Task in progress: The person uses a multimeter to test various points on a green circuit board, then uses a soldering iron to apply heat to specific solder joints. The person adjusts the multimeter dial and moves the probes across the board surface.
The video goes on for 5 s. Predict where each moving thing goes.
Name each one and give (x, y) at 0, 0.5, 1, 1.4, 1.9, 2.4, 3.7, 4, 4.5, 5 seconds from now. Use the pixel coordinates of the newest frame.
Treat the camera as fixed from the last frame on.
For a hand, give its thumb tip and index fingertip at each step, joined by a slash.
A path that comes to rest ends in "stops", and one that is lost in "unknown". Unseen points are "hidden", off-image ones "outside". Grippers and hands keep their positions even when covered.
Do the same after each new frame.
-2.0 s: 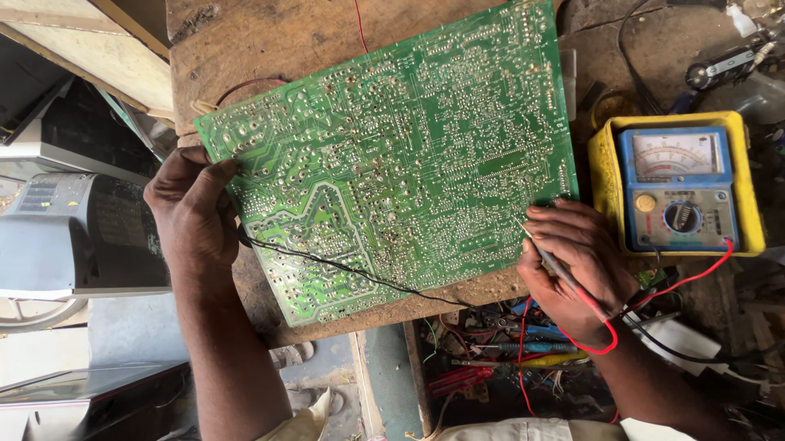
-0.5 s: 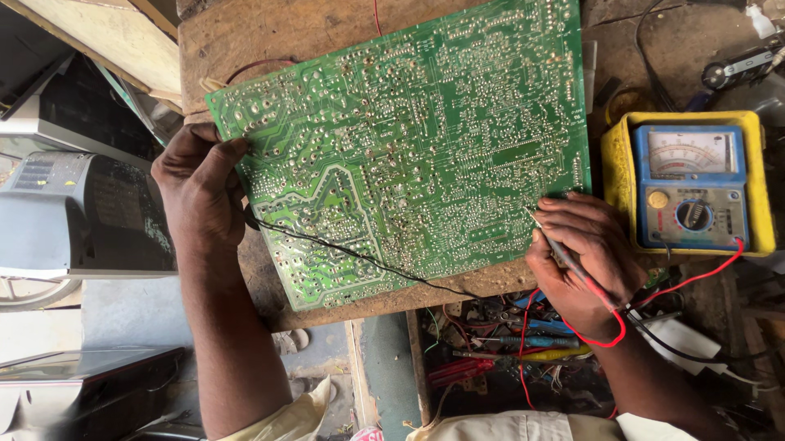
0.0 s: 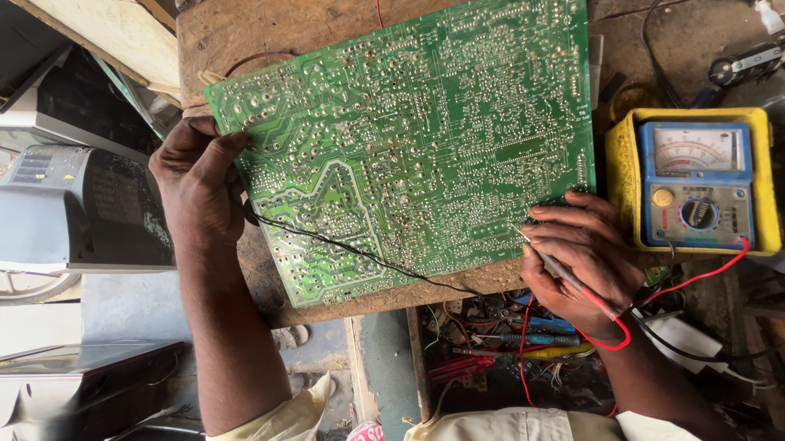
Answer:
green circuit board: (415, 149) (414, 151) (414, 150) (412, 150) (410, 150) (410, 151) (409, 151) (408, 152) (408, 149) (378, 159)
red multimeter probe: (567, 276) (565, 276) (567, 277) (592, 274) (583, 266) (584, 266) (577, 263) (574, 266) (573, 263) (563, 262)
black twisted test lead: (364, 254) (364, 252) (363, 253) (362, 253) (361, 253) (360, 253) (359, 252) (359, 253) (361, 253) (344, 249)
right hand: (526, 239)/(539, 243) (525, 239)/(538, 243) (530, 243)/(539, 248) (544, 234)/(559, 239) (545, 230)/(557, 234) (544, 228)/(557, 232) (536, 226)/(550, 225) (533, 227)/(547, 226) stops

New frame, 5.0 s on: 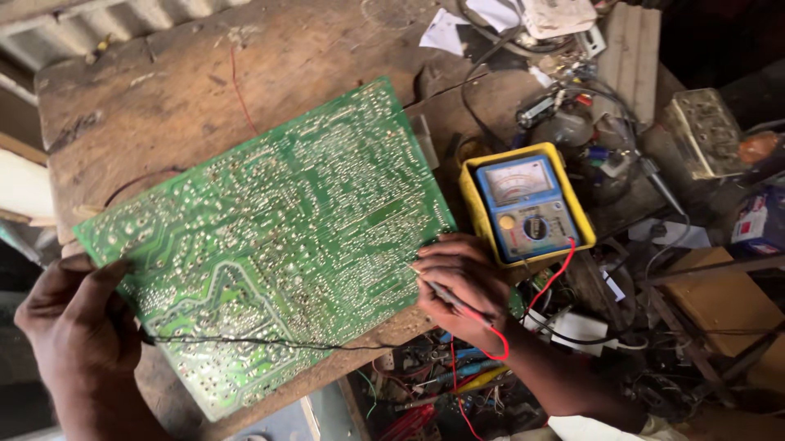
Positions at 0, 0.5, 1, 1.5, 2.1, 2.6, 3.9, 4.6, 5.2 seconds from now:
green circuit board: (280, 245) (277, 246) (294, 239) (301, 232) (302, 231) (301, 230) (301, 231) (305, 230) (310, 229)
red multimeter probe: (451, 298) (450, 299) (454, 297) (475, 293) (470, 280) (469, 279) (469, 286) (468, 283) (458, 304)
black twisted test lead: (264, 342) (257, 344) (273, 342) (279, 337) (281, 336) (280, 337) (279, 339) (285, 336) (289, 335)
left hand: (115, 264)/(107, 271) (111, 268)/(100, 269) (116, 263)/(107, 267) (123, 259)/(114, 257) (126, 256)/(118, 257) (126, 260)/(117, 257) (123, 261)/(114, 258) (126, 259)/(118, 260) (131, 256)/(124, 259)
right hand: (418, 273)/(428, 272) (419, 277)/(426, 274) (418, 272)/(426, 272) (441, 267)/(451, 265) (442, 255)/(450, 250) (442, 253)/(448, 250) (439, 264)/(448, 261) (438, 263)/(447, 260) (422, 273)/(429, 275)

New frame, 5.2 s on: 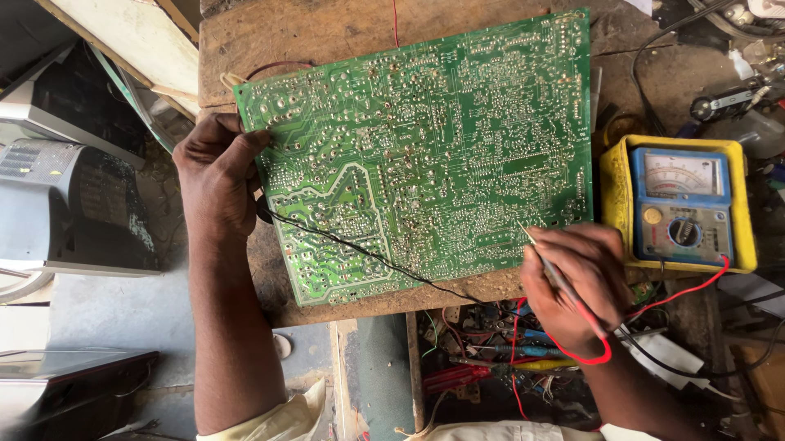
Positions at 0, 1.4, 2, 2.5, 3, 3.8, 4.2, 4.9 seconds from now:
red multimeter probe: (563, 282) (540, 267) (541, 265) (541, 265) (539, 264) (539, 262) (540, 262) (537, 268)
right hand: (530, 240)/(543, 243) (508, 234)/(519, 233) (511, 231)/(523, 230) (509, 232)/(523, 231) (508, 231)/(520, 227) (508, 229)/(520, 225) (510, 228)/(522, 225) (503, 236)/(515, 235)

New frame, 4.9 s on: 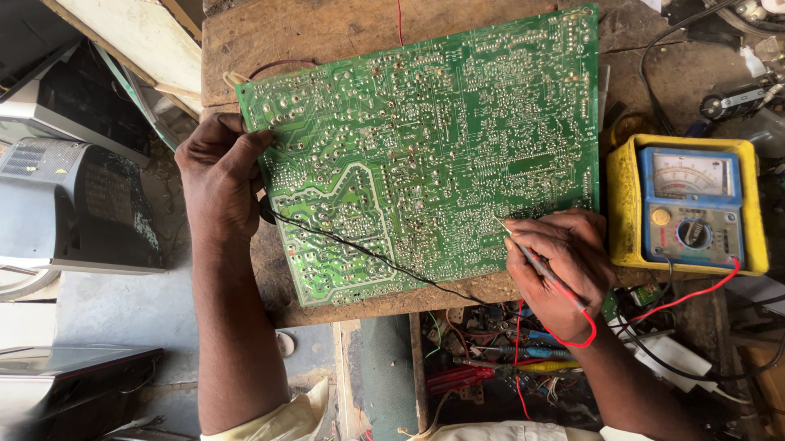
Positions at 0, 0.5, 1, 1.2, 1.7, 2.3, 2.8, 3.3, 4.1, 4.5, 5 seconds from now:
red multimeter probe: (542, 267) (541, 264) (542, 264) (542, 262) (542, 262) (543, 262) (553, 294) (554, 271) (552, 289) (562, 286) (569, 280)
right hand: (508, 235)/(520, 233) (509, 235)/(520, 233) (508, 236)/(519, 232) (508, 233)/(519, 228) (507, 235)/(518, 229) (508, 233)/(517, 226) (517, 248)/(531, 253) (520, 234)/(537, 237) (514, 248)/(521, 251) (527, 248)/(538, 248) (534, 239)/(549, 236)

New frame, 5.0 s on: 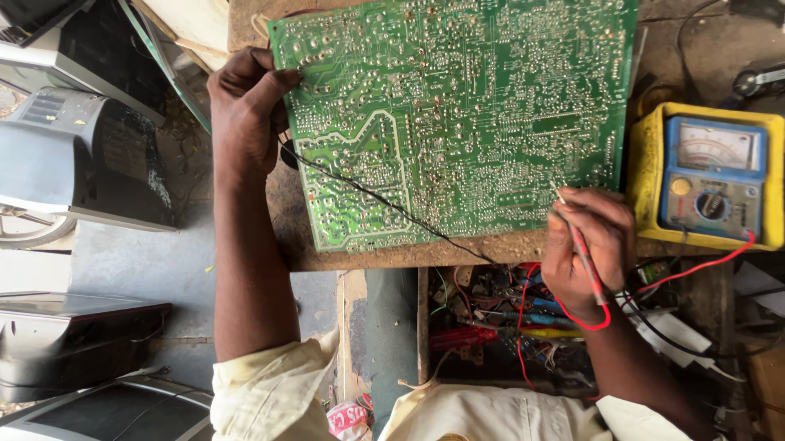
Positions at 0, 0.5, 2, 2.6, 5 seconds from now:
red multimeter probe: (583, 250) (537, 340) hidden hidden hidden
left hand: (290, 76)/(284, 77) (264, 60)/(260, 55) (629, 349)/(630, 332) (658, 347)/(631, 342) (640, 313)/(633, 309)
right hand: (551, 207)/(567, 205) (522, 323)/(513, 311) (637, 344)/(645, 339) (647, 372)/(674, 373) unknown

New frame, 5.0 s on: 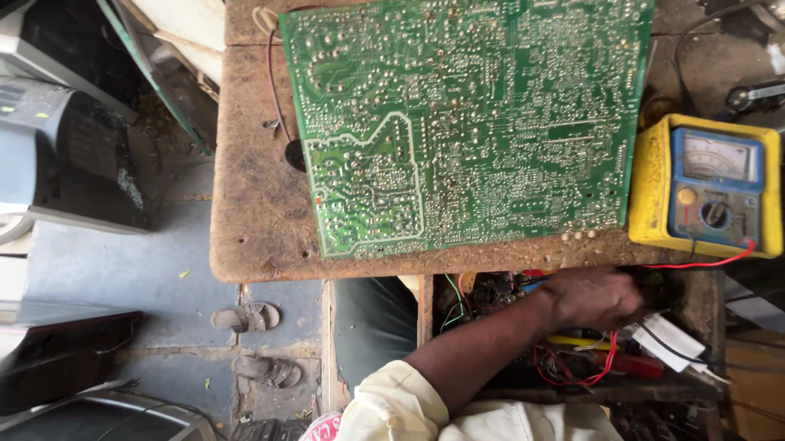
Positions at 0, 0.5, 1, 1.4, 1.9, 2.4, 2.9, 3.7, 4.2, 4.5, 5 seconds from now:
soldering iron: hidden hidden hidden (699, 239) (699, 245) (703, 224) (699, 213) (688, 219) (680, 231) (745, 225) (682, 245)
left hand: (627, 318)/(620, 313) (635, 300)/(623, 293) (632, 298)/(626, 298) (647, 312)/(646, 314) (660, 318)/(663, 320) (653, 320)/(659, 316) (653, 314)/(657, 314) (649, 308)/(651, 309) stops

